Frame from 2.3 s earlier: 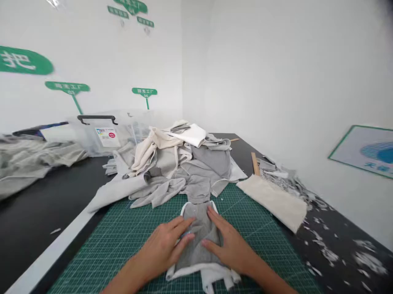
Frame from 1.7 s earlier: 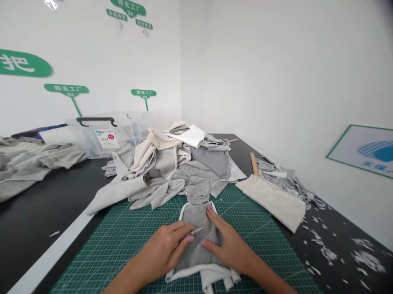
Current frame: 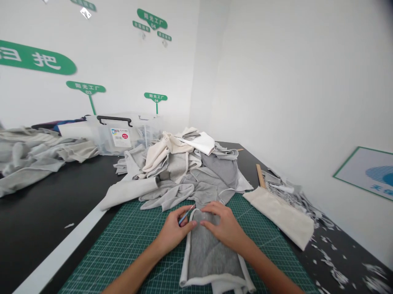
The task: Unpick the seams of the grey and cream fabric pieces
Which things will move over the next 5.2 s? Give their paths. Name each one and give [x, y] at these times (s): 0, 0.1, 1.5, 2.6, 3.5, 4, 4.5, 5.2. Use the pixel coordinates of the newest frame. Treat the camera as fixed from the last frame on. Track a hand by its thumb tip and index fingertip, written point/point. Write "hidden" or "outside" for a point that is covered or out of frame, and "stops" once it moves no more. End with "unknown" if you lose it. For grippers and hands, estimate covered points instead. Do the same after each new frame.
grey fabric piece with white edges: [212, 252] [212, 253] [210, 256] [212, 260] stops
blue thread snips: [185, 216] [189, 215] [185, 220] [185, 221] [187, 221] [186, 221] [181, 217] [196, 250]
left hand: [198, 221]/[196, 207] [202, 219]/[201, 206] [196, 221]/[195, 225] [195, 222]/[194, 228] [196, 222]/[195, 229] [196, 222]/[197, 224] [189, 215]/[192, 210] [205, 257]/[210, 245]
right hand: [202, 222]/[200, 213] [204, 221]/[200, 212] [243, 212]/[241, 214] [233, 209]/[230, 212] [358, 258]/[359, 258] [316, 252]/[303, 237] [216, 249]/[214, 224] [219, 248]/[217, 228]

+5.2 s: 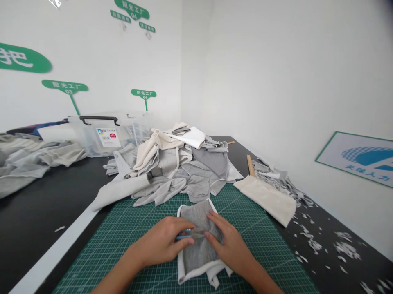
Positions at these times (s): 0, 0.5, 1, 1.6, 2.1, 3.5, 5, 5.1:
right hand: [208, 233]/[207, 215] [209, 233]/[207, 216] [209, 232]/[207, 215] [210, 231]/[206, 216] [211, 230]/[208, 215] [217, 231]/[219, 207] [215, 229]/[217, 211] [216, 229]/[217, 210]

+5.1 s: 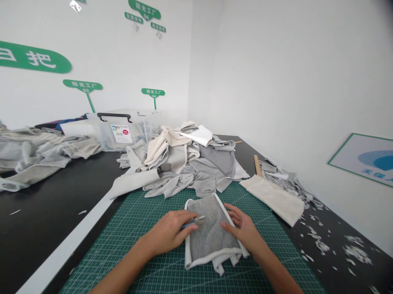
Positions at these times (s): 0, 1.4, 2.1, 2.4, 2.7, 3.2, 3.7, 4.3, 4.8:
blue thread snips: [193, 222] [184, 219] [175, 203] [173, 209] [174, 212] [173, 213] [179, 217] [189, 215] [195, 211]
left hand: [197, 227]/[202, 218] [193, 222]/[197, 218] [180, 203]/[180, 211] [176, 199]/[184, 207] [177, 202]/[186, 210] [183, 217]/[187, 212] [188, 220]/[190, 212] [196, 220]/[200, 212] [204, 214]/[207, 206]
right hand: [222, 222]/[223, 206] [223, 222]/[223, 206] [224, 222]/[222, 207] [222, 222]/[222, 207] [223, 222]/[223, 207] [225, 214]/[227, 202] [206, 220]/[205, 201] [205, 221]/[204, 205] [202, 228]/[203, 209]

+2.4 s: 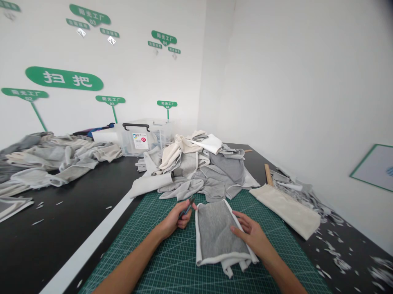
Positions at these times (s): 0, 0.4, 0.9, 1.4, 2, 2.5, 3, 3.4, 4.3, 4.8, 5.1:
blue thread snips: [186, 209] [187, 212] [186, 213] [192, 216] [200, 215] [206, 212] [203, 217] [205, 221] stops
left hand: [189, 201]/[195, 209] [190, 203]/[198, 212] [196, 216]/[199, 213] [200, 220]/[202, 213] [207, 220]/[211, 213] [215, 215]/[218, 208] [211, 220]/[214, 213] [212, 226]/[215, 215] [212, 225]/[214, 214] [213, 227]/[216, 217] [212, 224]/[215, 214]
right hand: [232, 225]/[231, 213] [232, 225]/[232, 212] [234, 219]/[236, 208] [216, 221]/[215, 204] [215, 224]/[214, 209] [212, 230]/[213, 213] [213, 229]/[213, 210] [213, 227]/[215, 209] [220, 230]/[220, 210] [220, 234]/[221, 211] [224, 236]/[224, 212]

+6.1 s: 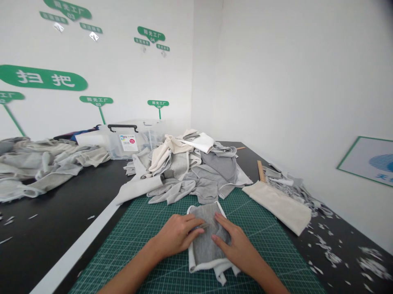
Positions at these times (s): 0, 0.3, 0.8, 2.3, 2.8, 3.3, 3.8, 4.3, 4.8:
blue thread snips: [198, 228] [198, 227] [199, 223] [191, 222] [193, 228] [194, 223] [195, 231] [193, 226] [184, 215]
left hand: [201, 232]/[206, 226] [203, 231]/[207, 224] [204, 227]/[209, 221] [196, 223]/[201, 219] [199, 233]/[205, 221] [197, 227]/[204, 220] [200, 234]/[205, 222] [196, 230]/[203, 223] [189, 217]/[193, 210]
right hand: [215, 236]/[215, 216] [215, 236]/[215, 216] [216, 235]/[215, 216] [215, 235]/[214, 217] [215, 235]/[214, 216] [216, 235]/[215, 217] [216, 235]/[215, 216] [216, 234]/[215, 215] [220, 230]/[219, 209]

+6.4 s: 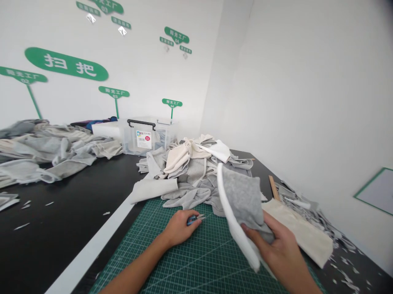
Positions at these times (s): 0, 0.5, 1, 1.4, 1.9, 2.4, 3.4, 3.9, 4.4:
grey fabric piece with white edges: [244, 208] [70, 216] stops
blue thread snips: [195, 218] [194, 218] [193, 218] [193, 217] [178, 205] [186, 210] [212, 245] stops
pale grey folded fabric piece: [154, 189] [154, 189] [146, 183] [191, 155] [227, 226] [226, 238] [222, 265] stops
left hand: [201, 220]/[202, 217] [197, 224]/[196, 226] [196, 226]/[198, 221] [198, 219]/[200, 216] [189, 200]/[191, 201] [196, 207]/[197, 205] [218, 250]/[223, 246] [219, 255]/[220, 253] [218, 256]/[218, 252]
right hand: [244, 222]/[241, 211] [123, 184]/[122, 169] [154, 187]/[152, 182] [208, 159]/[204, 152] [251, 243]/[239, 227] unknown

